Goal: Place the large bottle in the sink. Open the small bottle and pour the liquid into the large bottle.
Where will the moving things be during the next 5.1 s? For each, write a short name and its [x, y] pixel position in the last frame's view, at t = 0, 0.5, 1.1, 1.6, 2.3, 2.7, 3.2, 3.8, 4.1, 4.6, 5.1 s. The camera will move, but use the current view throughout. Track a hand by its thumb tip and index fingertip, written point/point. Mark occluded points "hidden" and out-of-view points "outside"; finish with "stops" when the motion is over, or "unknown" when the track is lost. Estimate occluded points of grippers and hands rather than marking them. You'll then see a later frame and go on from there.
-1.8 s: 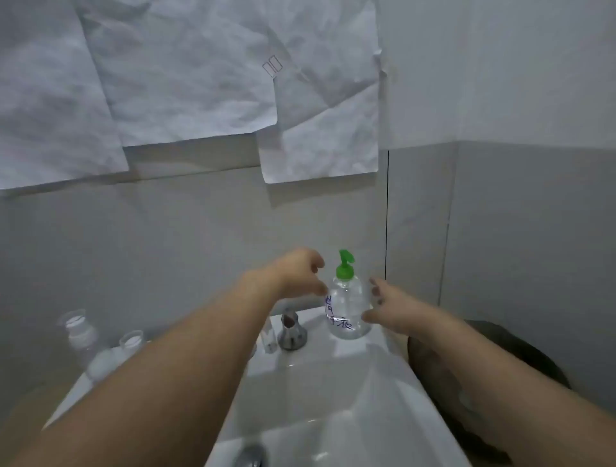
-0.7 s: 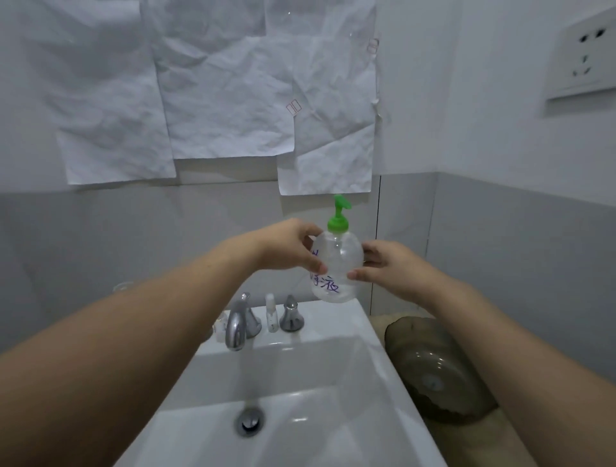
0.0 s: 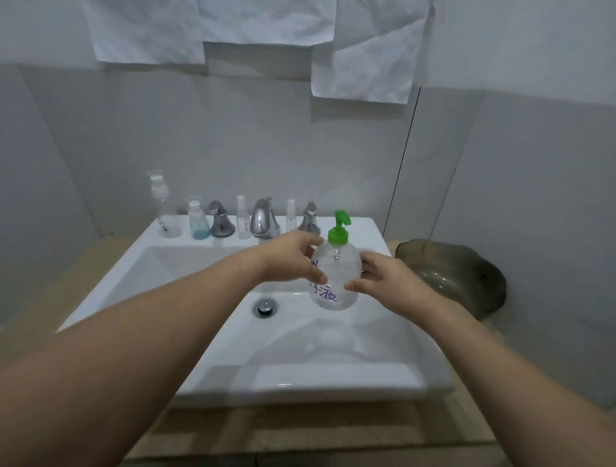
large clear bottle with green pump: [335, 272] [323, 292] [318, 293] stops
small clear bottle: [167, 217] [167, 217] [167, 217] [167, 217] [167, 217] [170, 215] [160, 220] [201, 291] [224, 309] [225, 309] [230, 313]
white pump top with clear cap: [158, 185] [158, 185] [158, 185] [158, 185] [158, 185] [158, 180] [146, 185] [164, 270] [183, 297] [180, 299] [183, 304]
left hand: [324, 285]/[332, 259] [312, 305]/[321, 278] [308, 304]/[316, 275] [276, 303]/[274, 266] [137, 221]/[132, 211] [161, 183]/[142, 153] [141, 192]/[139, 181] [166, 278]/[167, 264] [187, 302]/[184, 292] [190, 292]/[181, 291] [195, 312]/[190, 297]
right hand: [344, 287]/[345, 267] [328, 303]/[340, 296] [324, 302]/[332, 291] [309, 315]/[322, 309] [169, 256]/[186, 239] [165, 238]/[178, 217] [151, 241]/[166, 220] [177, 302]/[197, 281] [203, 324]/[212, 306] [213, 319]/[220, 296] [226, 323]/[223, 303]

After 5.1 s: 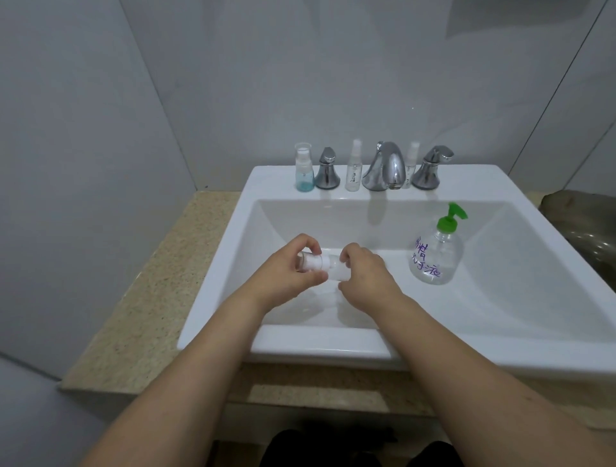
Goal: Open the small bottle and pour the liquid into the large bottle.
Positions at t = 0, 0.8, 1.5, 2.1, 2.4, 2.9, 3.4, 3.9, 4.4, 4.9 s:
small clear bottle: [342, 271] [338, 271] [341, 245] [331, 233] [327, 240] [405, 254] [470, 252] [459, 246] [457, 241] [459, 237]
white pump top with clear cap: [312, 262] [312, 268] [302, 211] [273, 176] stops
left hand: [328, 271]/[320, 255] [321, 251]/[307, 279] [310, 216]/[303, 208] [275, 179]/[267, 172] [269, 180]/[247, 171] [359, 228]/[356, 239] [447, 200]/[454, 195] [462, 202]/[458, 212] [453, 190]/[450, 218] [458, 205]/[450, 228]
right hand: [348, 282]/[342, 261] [353, 280]/[341, 258] [331, 252]/[344, 236] [317, 238]/[330, 228] [316, 248]/[327, 235] [401, 274]/[407, 260] [468, 266]/[472, 256] [467, 259]/[470, 248] [464, 246]/[469, 231] [467, 239]/[478, 225]

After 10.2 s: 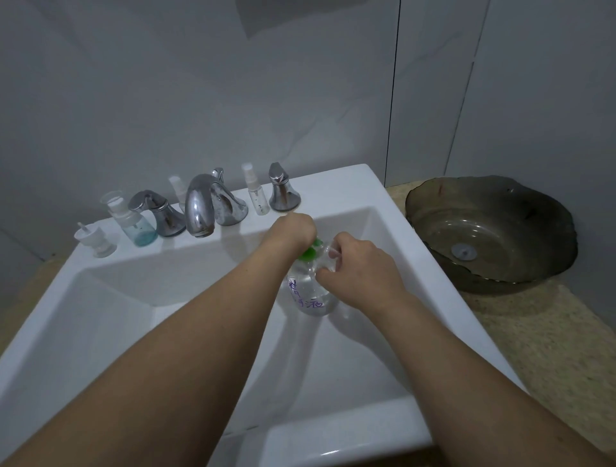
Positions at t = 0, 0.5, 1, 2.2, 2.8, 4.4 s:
left hand: [299, 237]/[303, 240] [301, 229]/[306, 243] [296, 237]/[308, 254] [298, 241]/[305, 253] [302, 236]/[308, 256] [299, 231]/[307, 238]

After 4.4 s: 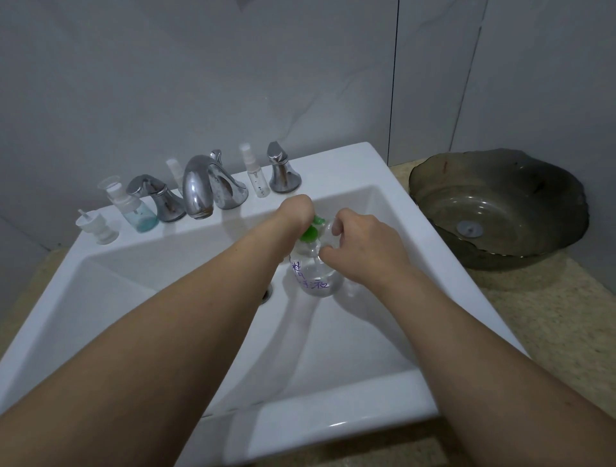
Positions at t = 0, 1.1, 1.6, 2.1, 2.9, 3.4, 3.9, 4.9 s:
left hand: [300, 212]/[308, 218] [311, 218]/[315, 233] [301, 218]/[311, 234] [309, 214]/[312, 232] [298, 227]/[311, 234] [310, 214]/[315, 236] [300, 223]/[314, 236] [302, 218]/[315, 233]

